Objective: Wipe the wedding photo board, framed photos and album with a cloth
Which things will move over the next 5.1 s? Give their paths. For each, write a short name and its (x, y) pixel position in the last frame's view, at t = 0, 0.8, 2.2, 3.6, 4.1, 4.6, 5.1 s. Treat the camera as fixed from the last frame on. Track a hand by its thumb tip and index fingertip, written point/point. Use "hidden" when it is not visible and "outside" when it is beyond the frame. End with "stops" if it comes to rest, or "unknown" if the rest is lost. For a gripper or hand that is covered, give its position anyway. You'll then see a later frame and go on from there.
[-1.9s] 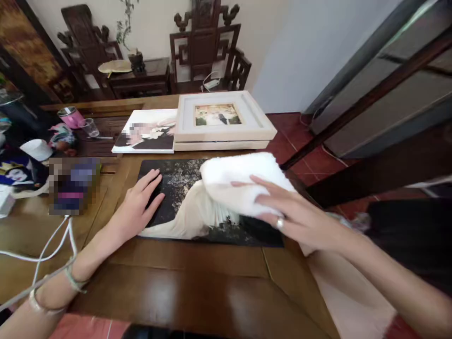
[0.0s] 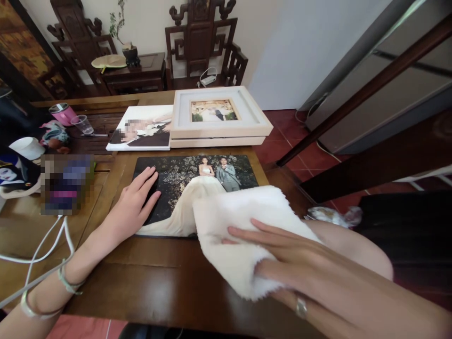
white fluffy cloth: (253, 235) (215, 220) (208, 197) (222, 165) (172, 157) (252, 171) (222, 187)
right hand: (276, 286)/(259, 298) (216, 264)/(203, 269) (195, 231)/(181, 229) (204, 179)/(197, 185) (155, 160)/(146, 158) (246, 189)/(239, 198) (221, 212)/(207, 216)

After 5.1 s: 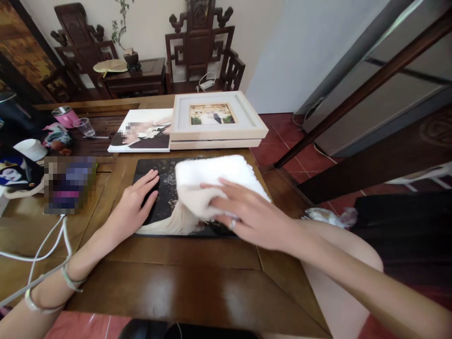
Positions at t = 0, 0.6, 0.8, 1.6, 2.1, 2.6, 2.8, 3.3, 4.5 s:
white fluffy cloth: (219, 186) (224, 247) (224, 197) (231, 206) (248, 182) (241, 186) (247, 163) (257, 243) (243, 221)
right hand: (218, 211)/(204, 215) (235, 292)/(222, 308) (230, 227)/(218, 235) (240, 240)/(231, 251) (249, 210)/(246, 218) (247, 211)/(244, 220) (245, 175)/(253, 185) (272, 291)/(271, 311) (259, 261)/(254, 273)

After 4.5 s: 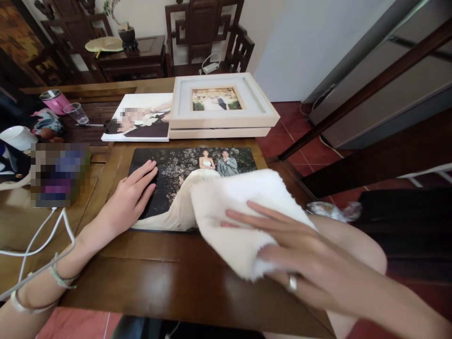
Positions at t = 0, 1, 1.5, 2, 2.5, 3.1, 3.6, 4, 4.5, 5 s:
white fluffy cloth: (247, 218) (246, 217) (252, 174) (240, 191) (251, 198) (242, 157) (258, 229) (245, 155) (260, 240) (244, 161)
right hand: (263, 262)/(257, 274) (264, 257)/(259, 271) (251, 205)/(247, 211) (249, 226)/(245, 234) (252, 237)/(241, 245) (234, 180)/(231, 186) (271, 277)/(267, 296) (240, 178)/(237, 183) (268, 288)/(264, 308) (238, 183)/(238, 190)

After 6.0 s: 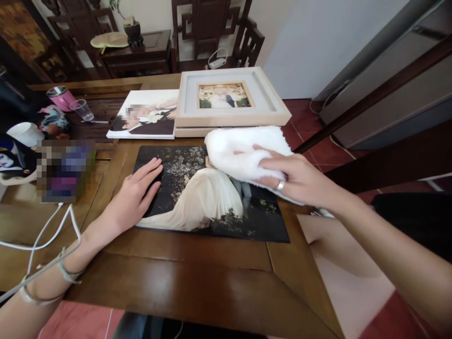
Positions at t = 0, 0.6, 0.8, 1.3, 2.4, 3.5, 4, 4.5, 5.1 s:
white fluffy cloth: (251, 158) (262, 249) (251, 221) (246, 167) (235, 217) (213, 210) (210, 156) (207, 210) (208, 160)
right hand: (252, 180)/(258, 187) (274, 305)/(284, 327) (261, 263)/(260, 278) (238, 195)/(227, 200) (236, 259)/(221, 269) (207, 255)/(195, 257) (199, 181)/(187, 178) (199, 254)/(187, 253) (195, 188)/(183, 184)

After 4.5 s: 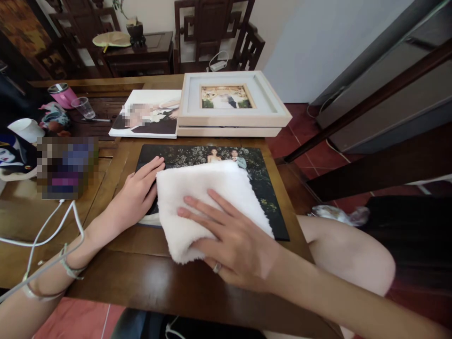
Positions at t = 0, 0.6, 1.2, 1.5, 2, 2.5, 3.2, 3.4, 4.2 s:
white fluffy cloth: (209, 208) (211, 159) (229, 172) (198, 163) (195, 188) (194, 156) (237, 158) (252, 176) (215, 167)
left hand: (161, 183)/(170, 166) (163, 183)/(170, 165) (164, 184)/(170, 166) (138, 160)/(149, 144) (154, 168)/(160, 156) (159, 178)/(168, 175) (169, 185)/(172, 173) stops
right hand: (202, 251)/(190, 250) (198, 186)/(186, 183) (217, 200)/(201, 198) (181, 192)/(170, 187) (202, 222)/(185, 225) (181, 166)/(174, 171) (232, 173)/(236, 184) (241, 203)/(235, 209) (209, 199)/(195, 197)

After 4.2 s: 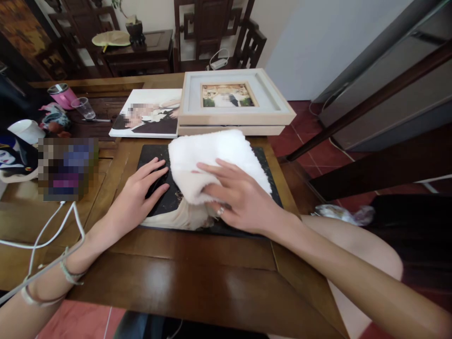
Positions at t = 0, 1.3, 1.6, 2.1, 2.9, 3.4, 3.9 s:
white fluffy cloth: (218, 167) (232, 163) (233, 165) (247, 179) (243, 194) (252, 162) (254, 185)
right hand: (211, 200)/(196, 198) (224, 190)/(213, 189) (219, 193)/(208, 193) (243, 209)/(235, 212) (245, 232)/(247, 241) (243, 189)/(236, 193) (252, 217)/(249, 225)

